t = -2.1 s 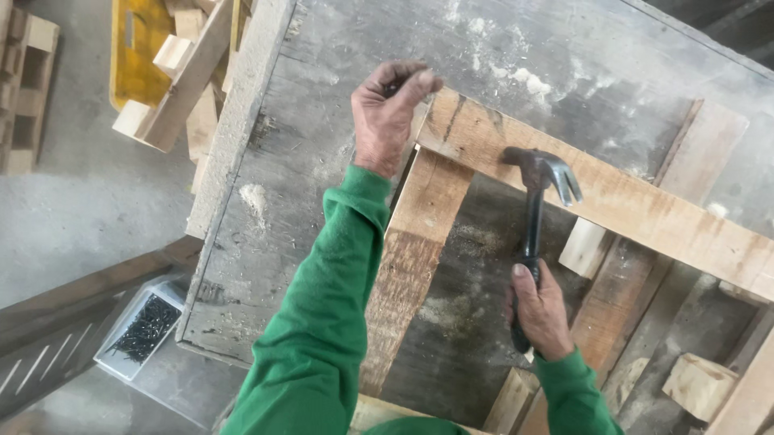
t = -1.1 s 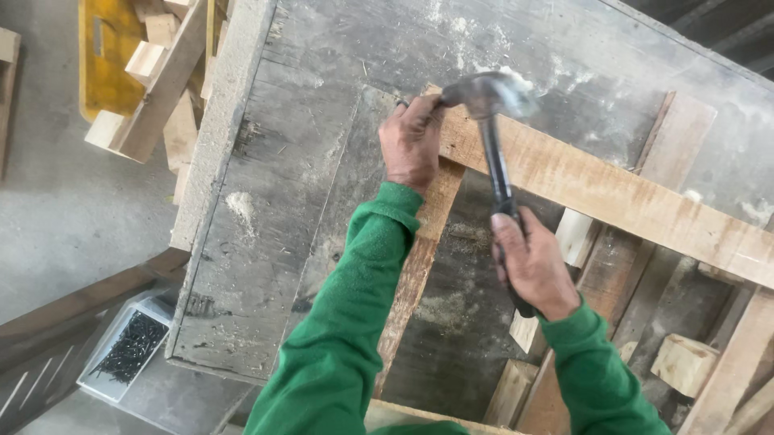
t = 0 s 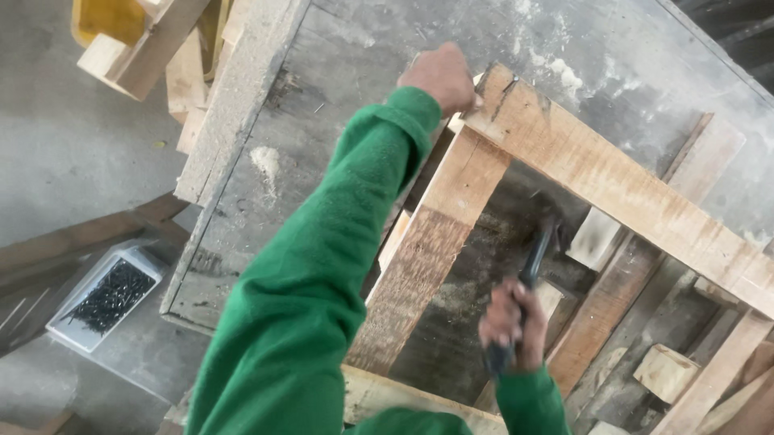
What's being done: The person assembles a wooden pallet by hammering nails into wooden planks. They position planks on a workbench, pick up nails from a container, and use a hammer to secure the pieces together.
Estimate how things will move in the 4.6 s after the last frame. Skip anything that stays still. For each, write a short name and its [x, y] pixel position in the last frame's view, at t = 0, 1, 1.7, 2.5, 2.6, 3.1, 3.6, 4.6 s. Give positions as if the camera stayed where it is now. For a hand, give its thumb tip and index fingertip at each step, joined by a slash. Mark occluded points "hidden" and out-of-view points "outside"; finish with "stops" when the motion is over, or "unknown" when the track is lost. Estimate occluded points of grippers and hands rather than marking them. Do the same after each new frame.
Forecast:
claw hammer with black grip: [530, 268] [510, 240] [498, 270] [552, 181] [533, 193] [530, 188] [502, 241] [591, 285]
left hand: [475, 104]/[462, 101] [484, 111]/[486, 63] [482, 90]/[497, 59] [477, 91]/[485, 62] [479, 89]/[481, 59] [482, 86]/[465, 85] [476, 80]/[455, 82] [487, 91]/[464, 81]
right hand: [517, 288]/[510, 294] [491, 251]/[496, 264] [474, 317]/[475, 320] [530, 237]/[525, 243] [515, 239]/[512, 244] [513, 242]/[507, 250] [500, 255]/[497, 269] [584, 336]/[599, 328]

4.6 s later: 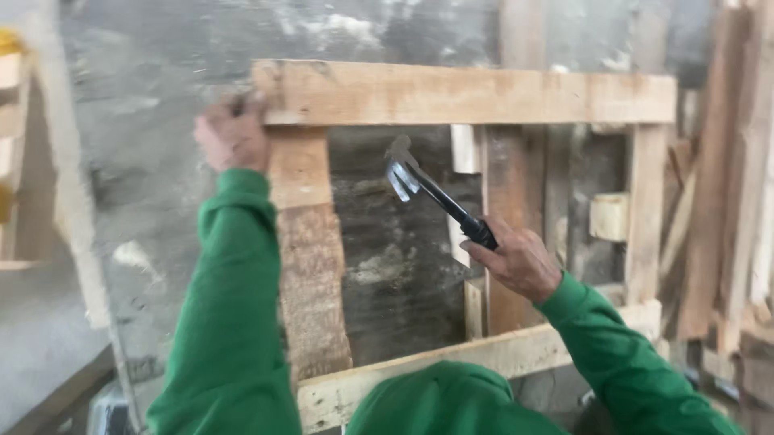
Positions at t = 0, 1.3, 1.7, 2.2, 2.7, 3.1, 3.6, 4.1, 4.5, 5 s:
claw hammer with black grip: [445, 202] [616, 147] [555, 215] [376, 154] [342, 144] [348, 143] [341, 156] [382, 212] [461, 202] [704, 142]
handful of dark nails: hidden hidden [201, 99] [227, 110] [223, 110] [226, 109] [208, 95] [190, 80] [187, 67] [169, 78]
left hand: [250, 100]/[229, 102] [225, 82]/[213, 89] [225, 90]/[208, 100] [226, 100]/[224, 105] [221, 99]/[229, 105] [223, 100]/[222, 103] [173, 76]/[196, 96] [177, 63]/[199, 88] [181, 58]/[181, 76] [179, 62]/[177, 68]
right hand: [462, 248]/[474, 232] [634, 179]/[656, 177] [556, 253]/[562, 249] [386, 199]/[386, 209] [357, 188]/[363, 201] [352, 183]/[367, 194] [355, 199]/[367, 206] [388, 247]/[378, 264] [452, 244]/[451, 259] [684, 140]/[669, 151]

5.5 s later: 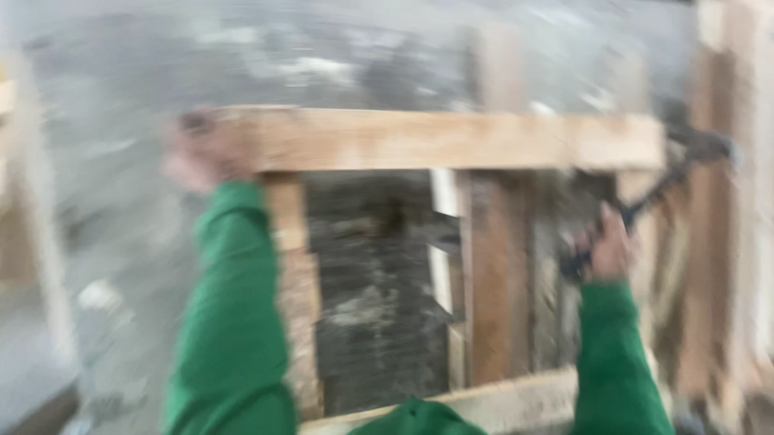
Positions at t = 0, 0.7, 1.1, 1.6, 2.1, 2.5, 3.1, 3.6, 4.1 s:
claw hammer with black grip: [647, 199] [442, 184] [395, 170] [335, 147] [365, 185] [344, 183] [438, 239] [480, 243] [549, 238]
handful of dark nails: [190, 117] [209, 122] [197, 116] [193, 116] [197, 126] [256, 187] [354, 289] [415, 336] [459, 277]
left hand: [197, 102]/[198, 115] [202, 110]/[212, 125] [193, 106]/[206, 123] [184, 107]/[203, 126] [199, 118]/[193, 126] [159, 117]/[168, 116] [344, 263]/[350, 243] [395, 309]/[404, 303] [452, 258]/[453, 257]
right hand: [606, 207]/[599, 210] [383, 248]/[368, 224] [381, 212]/[373, 199] [360, 195]/[368, 206] [341, 182]/[346, 197] [365, 234]/[367, 246] [477, 281]/[483, 260] [511, 277]/[501, 258] [554, 260]/[532, 276]

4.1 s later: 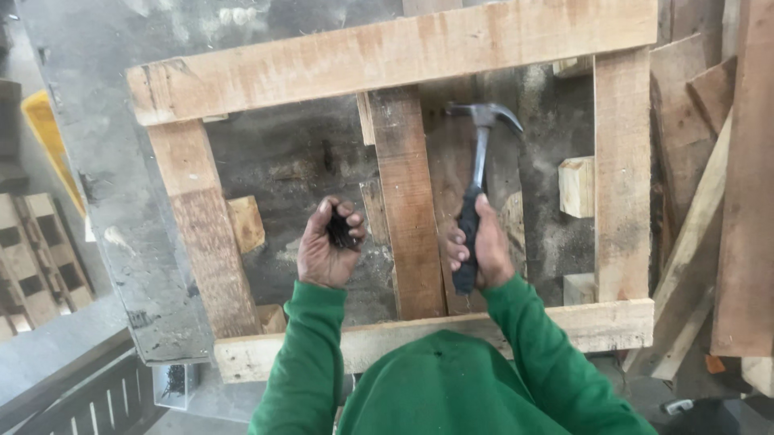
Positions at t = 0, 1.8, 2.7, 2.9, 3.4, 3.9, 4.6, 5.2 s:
claw hammer with black grip: [478, 175] [495, 245] [393, 238] [398, 230] [474, 147] [445, 111] [431, 86] [433, 98]
handful of dark nails: [340, 228] hidden [315, 64] [321, 69] [362, 50] [366, 41] [378, 39] [301, 2]
left hand: [324, 210]/[331, 208] [337, 97]/[343, 104] [336, 49]/[336, 58] [343, 63]/[342, 69] [379, 42]/[377, 43] [384, 39]/[382, 39] [392, 37]/[392, 43] outside
right hand: [483, 201]/[461, 224] [492, 290]/[494, 292] [433, 272]/[443, 250] [437, 272]/[448, 250] [471, 200]/[468, 202] [453, 168]/[454, 176] [445, 153]/[451, 158] [464, 135]/[466, 148]

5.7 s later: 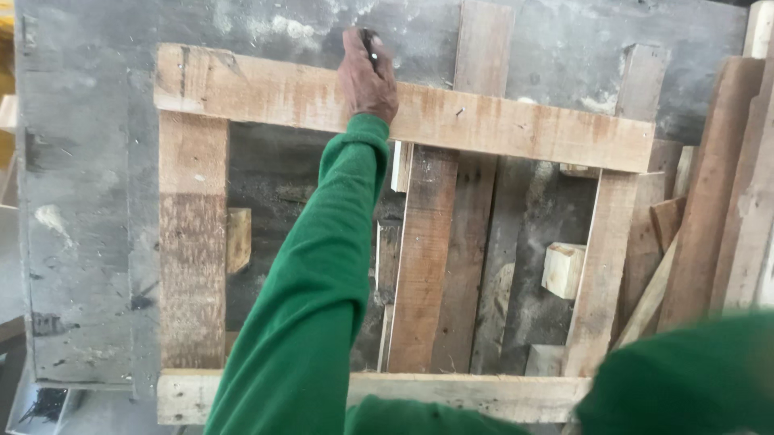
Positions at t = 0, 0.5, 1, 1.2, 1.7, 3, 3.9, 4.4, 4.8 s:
claw hammer with black grip: [583, 212] [744, 269] [497, 176] [490, 244] outside outside outside outside outside
handful of dark nails: [370, 51] [361, 45] [358, 37] [327, 140] [319, 399] outside hidden hidden hidden
left hand: [375, 41]/[373, 44] [369, 38]/[360, 14] [366, 38]/[363, 23] [340, 129]/[342, 120] [301, 385]/[323, 396] outside outside outside outside
right hand: [545, 231]/[536, 223] [629, 264]/[607, 232] [488, 223]/[485, 221] [490, 283]/[488, 283] outside outside outside outside outside

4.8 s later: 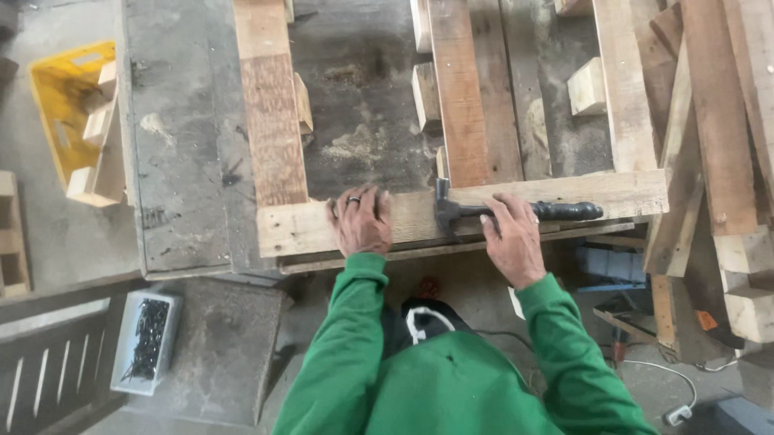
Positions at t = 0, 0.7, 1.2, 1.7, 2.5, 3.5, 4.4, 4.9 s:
claw hammer with black grip: [508, 211] [543, 217] [545, 204] [574, 209] outside outside stops
pale weathered plank with knots: [729, 42] [729, 42] [729, 42] [729, 42] [729, 42] [653, 83] [518, 69] [431, 153]
left hand: [389, 196]/[378, 190] [396, 219]/[388, 208] [552, 219]/[546, 184] [569, 219]/[580, 185] [571, 181]/[567, 176] [671, 133]/[663, 136] [617, 66]/[587, 53] [463, 171]/[417, 154]
right hand: [482, 219]/[483, 200] [506, 223]/[506, 203] [529, 227]/[530, 200] [570, 231]/[566, 210] outside [751, 74]/[760, 70] [668, 119]/[678, 102] [500, 138]/[496, 100]

